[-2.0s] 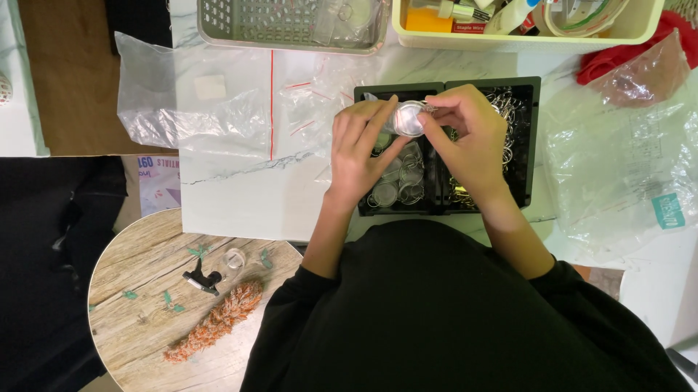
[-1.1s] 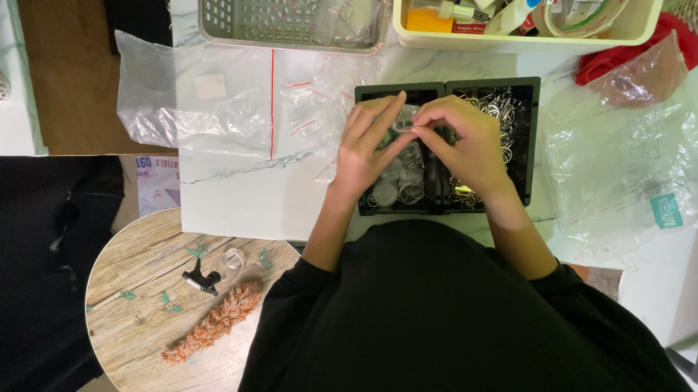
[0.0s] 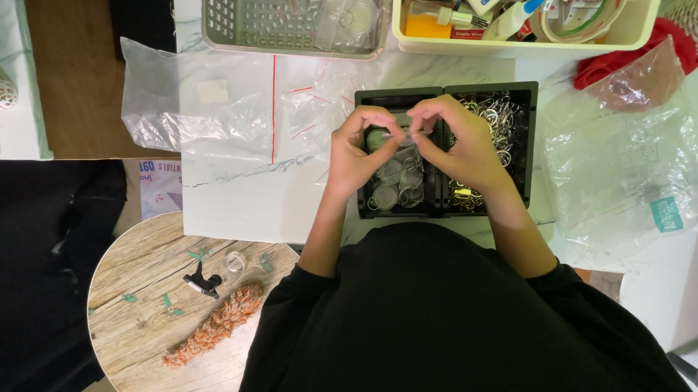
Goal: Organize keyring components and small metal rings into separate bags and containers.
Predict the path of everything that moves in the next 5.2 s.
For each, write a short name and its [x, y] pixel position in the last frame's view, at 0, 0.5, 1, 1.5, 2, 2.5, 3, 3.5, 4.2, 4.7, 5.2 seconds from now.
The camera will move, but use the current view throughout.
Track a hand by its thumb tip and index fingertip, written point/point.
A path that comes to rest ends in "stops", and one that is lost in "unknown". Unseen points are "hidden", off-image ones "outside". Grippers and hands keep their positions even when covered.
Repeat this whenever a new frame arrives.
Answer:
small clear zip bag: [404, 134] [395, 133] [390, 121] [387, 133] [360, 45] [338, 28] stops
round clear keyring: [404, 137] [394, 139] [385, 135] [386, 139] [350, 46] [333, 32] stops
small clear zip bag: hidden hidden hidden hidden hidden hidden [336, 87] [374, 108] [387, 96] [385, 107] [394, 104]
left hand: [400, 140]/[390, 119] [387, 135]/[377, 110] [385, 138]/[380, 111] [375, 129]/[375, 121] [318, 107]/[325, 99] [341, 111]/[323, 92] [330, 100]/[313, 74] [344, 109]/[342, 107] [362, 119]/[352, 102] [389, 129]/[379, 109] [383, 125]/[382, 110]
right hand: [415, 138]/[415, 114] [405, 134]/[407, 125] [408, 105]/[408, 107] [395, 108]/[397, 110] [375, 47]/[374, 44] [366, 102]/[357, 73] [367, 122]/[369, 76] [403, 107]/[404, 108] [423, 95]/[419, 96] [409, 118]/[416, 115] [407, 119]/[418, 117]

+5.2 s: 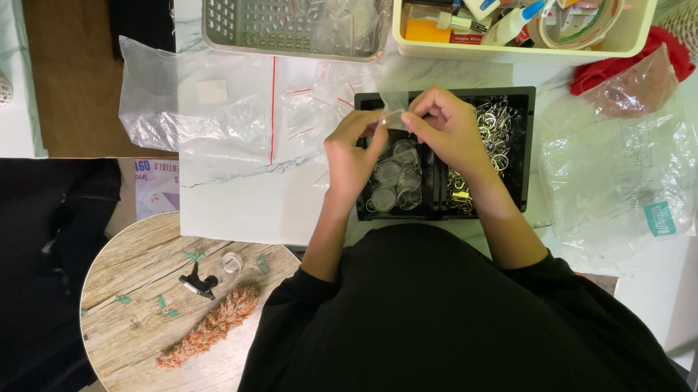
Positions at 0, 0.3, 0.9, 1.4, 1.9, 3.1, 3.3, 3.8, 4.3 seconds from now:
small clear zip bag: [394, 105] [392, 112] [374, 122] [343, 109] [346, 111] [386, 125] [389, 125] [380, 118] [386, 122]
round clear keyring: [377, 144] [377, 144] hidden hidden [382, 137] [400, 120] [399, 122] [381, 116] [386, 121]
left hand: [383, 126]/[382, 110] [409, 140]/[390, 96] [391, 134]/[371, 94] [339, 123]/[344, 87] [345, 129]/[345, 89] [405, 137]/[382, 100] [408, 135]/[386, 99] [401, 127]/[367, 92] [403, 133]/[375, 100]
right hand: [407, 120]/[418, 118] [406, 118]/[418, 118] [407, 118]/[404, 126] [381, 148]/[376, 138] [391, 150]/[373, 130] [399, 123]/[403, 116] [400, 119]/[399, 118] [404, 128]/[406, 117] [404, 134]/[411, 114]

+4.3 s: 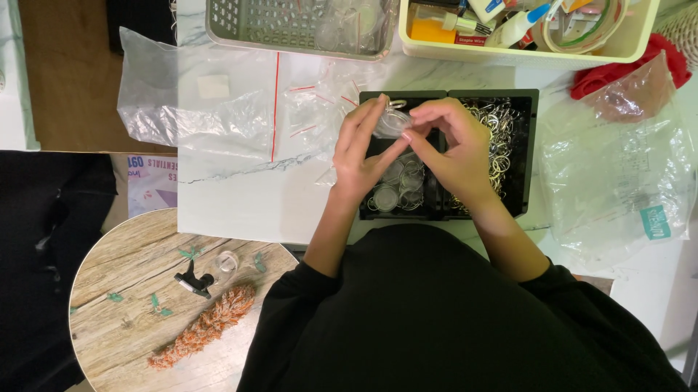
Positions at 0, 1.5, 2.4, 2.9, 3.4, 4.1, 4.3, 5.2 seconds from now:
small clear zip bag: [392, 122] [405, 121] [404, 127] [403, 131] [393, 122] [396, 131] stops
round clear keyring: [392, 121] [403, 122] [402, 129] [399, 132] [383, 125] [390, 134] [392, 138] [396, 144]
left hand: [407, 134]/[381, 99] [391, 130]/[387, 122] [393, 131]/[390, 122] [395, 131]/[388, 123] [394, 138]/[385, 103] [410, 143]/[403, 111] [405, 136]/[403, 113] [401, 134]/[396, 109]
right hand: [409, 134]/[416, 114] [414, 132]/[419, 113] [417, 132]/[420, 123] [407, 138]/[413, 124] [424, 125]/[423, 117] [426, 134]/[408, 123] [427, 138]/[406, 123] [424, 120]/[426, 108]

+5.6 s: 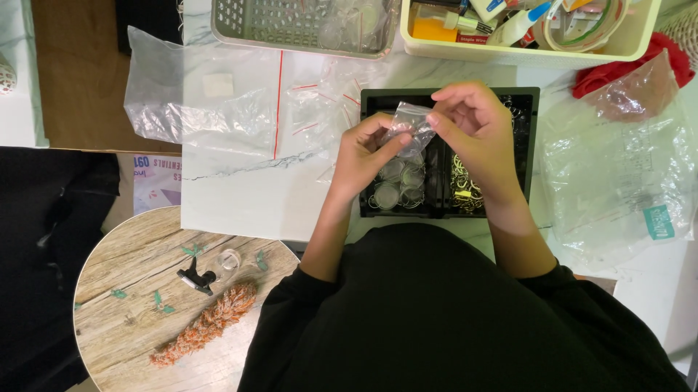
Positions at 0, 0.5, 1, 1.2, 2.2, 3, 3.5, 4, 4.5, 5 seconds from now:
small clear zip bag: [408, 128] [409, 128] [408, 130] [403, 128] [351, 16] stops
round clear keyring: [405, 137] [407, 132] [406, 133] [401, 133] [346, 22] stops
small clear zip bag: hidden hidden hidden hidden hidden [356, 123] [386, 111] [405, 114] [401, 121] [373, 116]
left hand: [406, 139]/[407, 128] [397, 128]/[396, 122] [401, 132]/[404, 123] [390, 130]/[391, 125] [322, 110]/[317, 97] [361, 116]/[354, 101] [392, 122]/[379, 119] [395, 123]/[390, 121] [419, 138]/[402, 93] [388, 131]/[373, 90]
right hand: [432, 119]/[438, 98] [423, 130]/[426, 108] [417, 134]/[424, 110] [417, 134]/[419, 108] [379, 45]/outside [367, 124]/[365, 116] [406, 118]/[412, 116] [416, 115]/[429, 112] [413, 120]/[424, 115] [396, 159]/[392, 147]

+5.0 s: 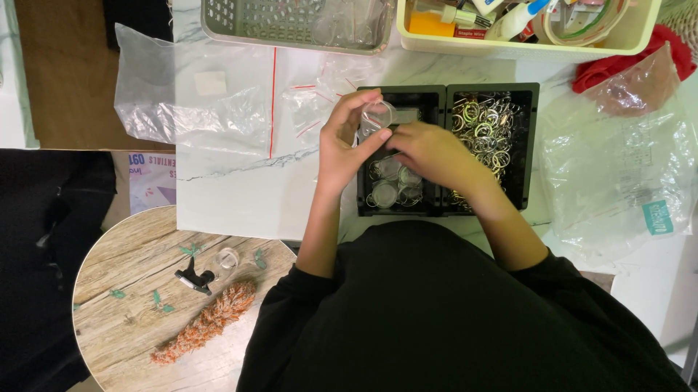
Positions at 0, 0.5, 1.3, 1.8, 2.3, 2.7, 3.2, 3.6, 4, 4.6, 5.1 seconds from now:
small clear zip bag: [374, 120] [364, 128] [377, 121] [387, 126] [399, 128] stops
round clear keyring: [388, 169] [397, 151] [413, 116] [411, 109] [403, 124] stops
left hand: [389, 135]/[374, 94] [343, 114]/[371, 94] [394, 139]/[378, 98] [406, 133]/[388, 101] [408, 138]/[398, 103] [413, 133]/[399, 101] [417, 137]/[407, 101] [408, 140]/[398, 100] [395, 129]/[388, 102] [403, 131]/[395, 102] [393, 128]/[380, 101]
right hand: [397, 162]/[393, 151] [391, 156]/[379, 143] [428, 114]/[426, 94] [424, 115]/[433, 102] [409, 127]/[416, 116] [417, 118]/[408, 115] [414, 121]/[415, 109] [403, 141]/[400, 128] [419, 124]/[422, 117] [422, 126]/[424, 112] [419, 127]/[424, 110]

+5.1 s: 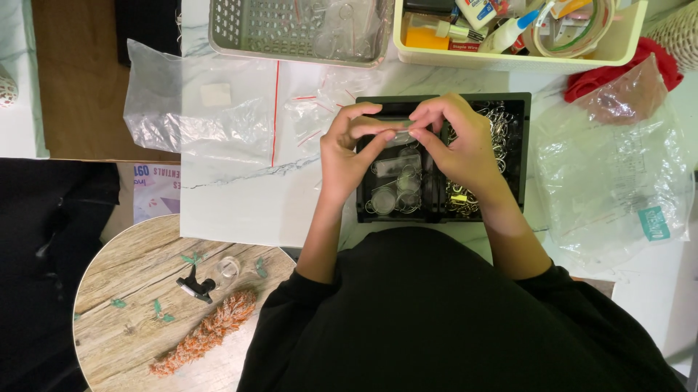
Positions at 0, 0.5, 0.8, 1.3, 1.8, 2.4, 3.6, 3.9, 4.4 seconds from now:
small clear zip bag: [400, 133] [390, 124] [361, 59] [352, 24] stops
round clear keyring: [400, 135] [390, 126] [363, 55] [358, 20] stops
small clear zip bag: hidden hidden hidden hidden [334, 138] [391, 121] [408, 112] stops
left hand: [390, 134]/[376, 108] [387, 138]/[374, 108] [353, 80]/[337, 60] [348, 98]/[344, 84] [342, 126]/[340, 121] [369, 144]/[367, 121] [405, 136]/[406, 112] [407, 132]/[407, 112] [405, 135]/[414, 113]
right hand: [415, 133]/[419, 116] [412, 115]/[410, 109] [410, 104]/[413, 75] [386, 127]/[381, 114] [378, 134]/[369, 111] [430, 103]/[420, 105] [412, 128]/[412, 129] [411, 127]/[413, 124] [414, 129]/[423, 126]

